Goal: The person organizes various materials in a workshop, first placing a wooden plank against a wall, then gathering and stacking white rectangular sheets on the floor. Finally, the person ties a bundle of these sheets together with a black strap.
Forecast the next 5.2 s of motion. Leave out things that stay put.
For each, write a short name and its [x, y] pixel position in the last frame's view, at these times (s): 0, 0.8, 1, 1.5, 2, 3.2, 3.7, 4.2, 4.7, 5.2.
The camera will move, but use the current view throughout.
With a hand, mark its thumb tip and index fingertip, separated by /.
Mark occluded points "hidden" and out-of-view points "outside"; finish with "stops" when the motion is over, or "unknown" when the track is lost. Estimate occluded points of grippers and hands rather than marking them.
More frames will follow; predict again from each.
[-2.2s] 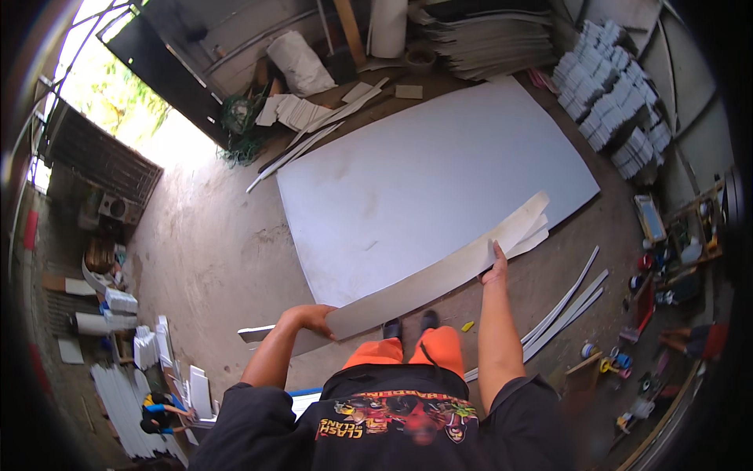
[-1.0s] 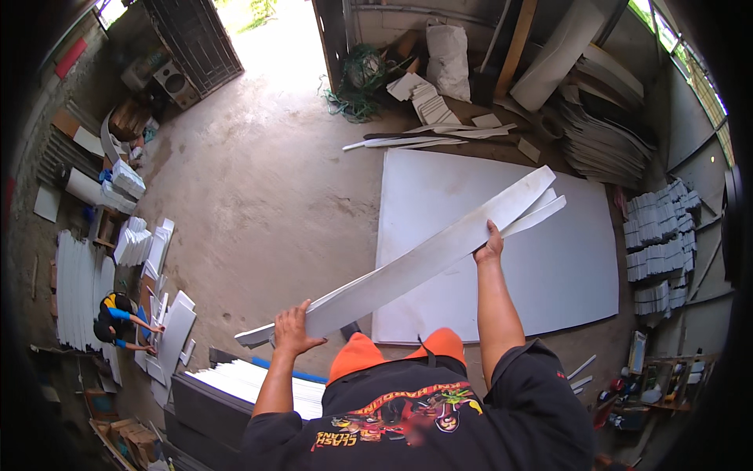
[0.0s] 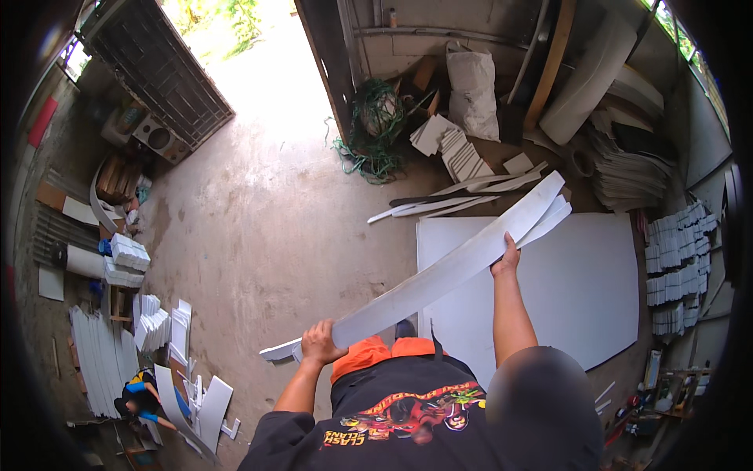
bundle of long white strips: [429, 283] [431, 204] [440, 199] [448, 209] [444, 213] [491, 163] stops
left hand: [344, 346]/[332, 323] [359, 225]/[355, 203] [374, 219]/[369, 198] [401, 221]/[395, 206] [403, 227]/[401, 215] [417, 159]/[412, 155] [433, 138]/[421, 126] [432, 131]/[428, 129] [426, 130]/[421, 129] [426, 132]/[421, 133]
right hand: [505, 232]/[508, 233] [492, 175]/[499, 183] [492, 178]/[498, 181] [486, 189]/[490, 192] [439, 202]/[443, 201] [427, 165]/[435, 168] [442, 134]/[452, 130] [455, 144]/[461, 145] [448, 135]/[453, 133] [444, 138]/[453, 136]

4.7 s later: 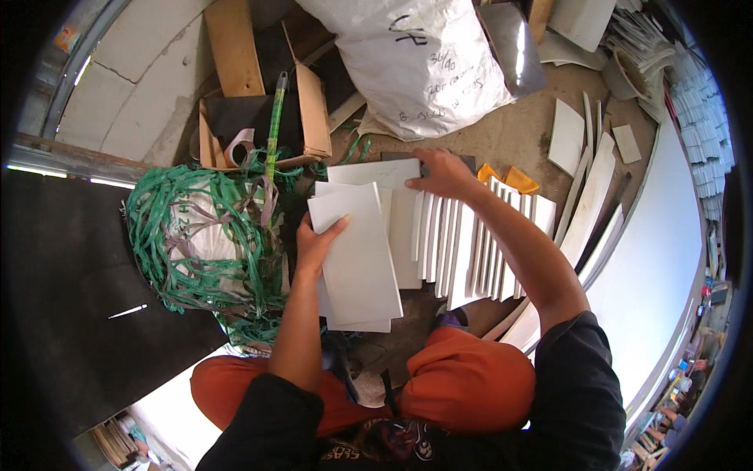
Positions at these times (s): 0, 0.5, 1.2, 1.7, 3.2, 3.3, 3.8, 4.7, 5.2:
stack of white rectangular sheets: [518, 241] [518, 241] [518, 241] [518, 241] [532, 235] [533, 236] [527, 231] [506, 243] [550, 217]
small stack of white sheets: [355, 256] [356, 257] [365, 262] [375, 292] stops
left hand: [344, 217]/[330, 209] [349, 227]/[334, 216] [348, 235]/[333, 215] [471, 264]/[475, 230] [526, 272]/[518, 232] [525, 264]/[510, 225] [510, 242]/[494, 217] [514, 251]/[501, 238] [556, 220]/[531, 180]
right hand: [408, 185]/[413, 160] [401, 198]/[415, 167] [411, 231]/[416, 190] [527, 252]/[545, 240] [527, 266]/[553, 239] [535, 266]/[557, 241] [508, 272]/[538, 240] [522, 243]/[522, 244] [565, 227]/[576, 215]

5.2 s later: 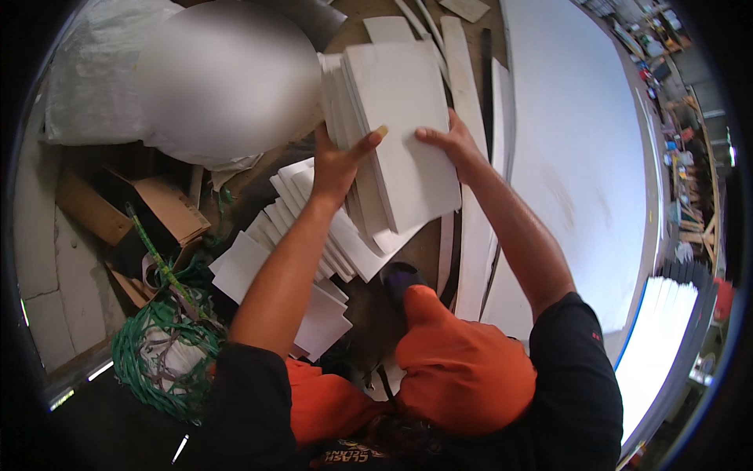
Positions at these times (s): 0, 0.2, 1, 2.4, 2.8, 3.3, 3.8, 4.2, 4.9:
stack of white rectangular sheets: [386, 139] [437, 123] [509, 297] [510, 374] [522, 368] [518, 379] [518, 379] [518, 379] [508, 396]
narrow white sheets: hidden hidden hidden [514, 394] [518, 399] [504, 397] [505, 407] [532, 400] [541, 400]
left hand: [389, 139]/[353, 120] [457, 142]/[403, 89] [495, 296]/[494, 230] [473, 345]/[474, 325] [480, 365]/[478, 341] [468, 356]/[459, 347] [458, 370]/[452, 359] [465, 365]/[456, 352] [474, 376]/[460, 368]
right hand: [416, 133]/[432, 108] [481, 122]/[501, 105] [452, 335]/[478, 323] [501, 381]/[525, 368] [514, 385]/[522, 366] [495, 392]/[520, 374] [491, 397]/[510, 377] [526, 391]/[542, 391] [505, 381]/[517, 367]

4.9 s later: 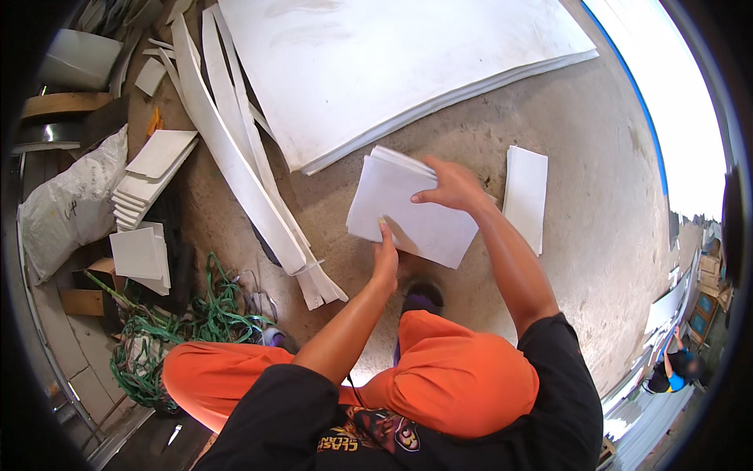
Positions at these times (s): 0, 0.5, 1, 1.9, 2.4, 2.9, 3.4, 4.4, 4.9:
stack of white rectangular sheets: [414, 210] [422, 202] [390, 212] [386, 261] stops
stack of white square sheets: [160, 155] [160, 155] [160, 155] [160, 155] [160, 155] [148, 151] [177, 106] [243, 169] [225, 164]
left hand: [377, 221]/[382, 227] [388, 216]/[348, 181] [369, 203]/[355, 196] [207, 191]/[216, 198] [197, 193]/[205, 196] [184, 195]/[194, 190] [147, 146]/[185, 122] [241, 198]/[229, 205] [234, 199]/[215, 195]
right hand: [416, 197]/[426, 168] [425, 206]/[438, 171] [415, 197]/[424, 190] [196, 202]/[171, 172] [170, 205]/[147, 180] [155, 156]/[154, 138] [173, 126]/[170, 90] [355, 115]/[398, 92] [365, 116]/[381, 105]

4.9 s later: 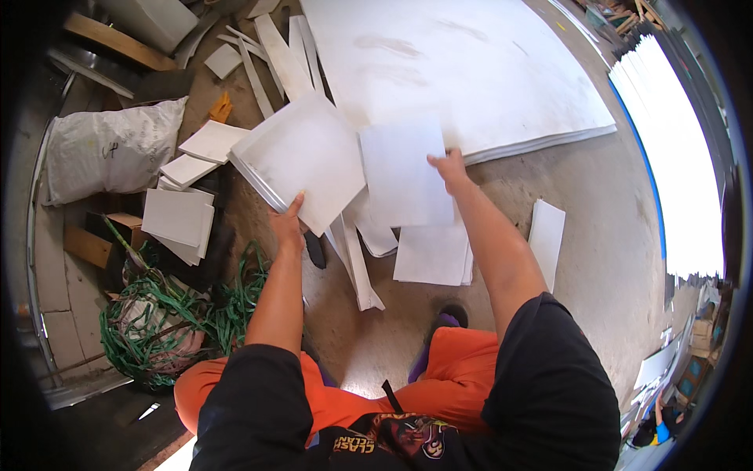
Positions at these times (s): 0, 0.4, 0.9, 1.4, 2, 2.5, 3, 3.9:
stack of white square sheets: [300, 161] [334, 137] [383, 159] [392, 127] [383, 147] [398, 122] [387, 127] [415, 103]
white rectangular sheet: [406, 173] [444, 216] [439, 234] stops
left hand: [302, 194]/[281, 187] [328, 169]/[310, 165] [354, 181]/[343, 171] [333, 169]/[323, 165] [337, 176]/[332, 168] [312, 167]/[322, 164] [337, 163]/[326, 155] [222, 153]/[235, 171]
right hand: [428, 155]/[440, 149] [469, 203]/[482, 199] [433, 158]/[449, 156] [486, 115]/[484, 124] [424, 143]/[436, 145] [449, 111]/[449, 112] [416, 129]/[422, 128] [379, 143]/[396, 126]

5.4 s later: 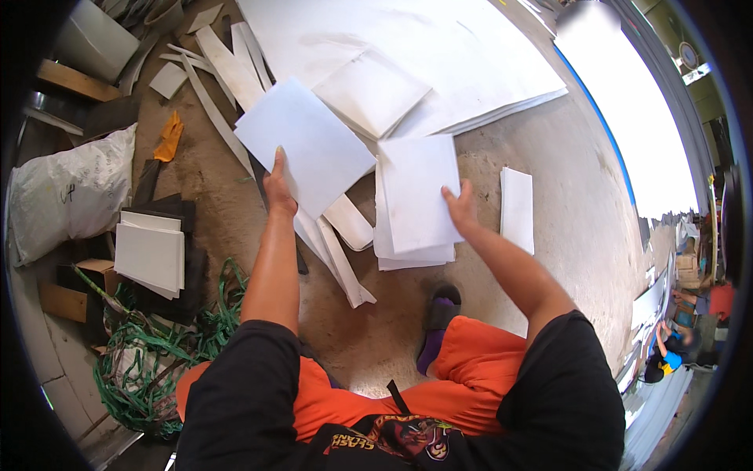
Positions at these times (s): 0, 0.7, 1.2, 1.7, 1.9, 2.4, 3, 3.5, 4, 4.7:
white rectangular sheet: [421, 193] [422, 236] [422, 236] hidden hidden hidden hidden hidden hidden hidden
white rectangular sheet: [306, 146] [360, 160] [424, 153] [408, 200] stops
narrow white sheet: hidden hidden [333, 157] [400, 162] [458, 166] [512, 215] [513, 196] stops
small stack of white sheets: [149, 253] [149, 253] [149, 253] [149, 253] [149, 253] [149, 253] [149, 253] [149, 253] [155, 252] [147, 234]
left hand: [279, 150]/[286, 152] [338, 149]/[336, 151] [310, 150]/[316, 151] [376, 155]/[371, 155] [427, 176]/[410, 168] [370, 179]/[344, 176] [338, 174]/[335, 181] [170, 252]/[165, 271] [163, 285]/[173, 283] [148, 269]/[162, 257]
right hand: [447, 186]/[459, 182] [420, 163]/[421, 173] [456, 171]/[458, 177] [431, 165]/[432, 165] [480, 162]/[483, 162] [516, 206]/[533, 215] [457, 154]/[484, 140] [203, 247]/[214, 218] [177, 258]/[192, 212] [181, 220]/[184, 189]

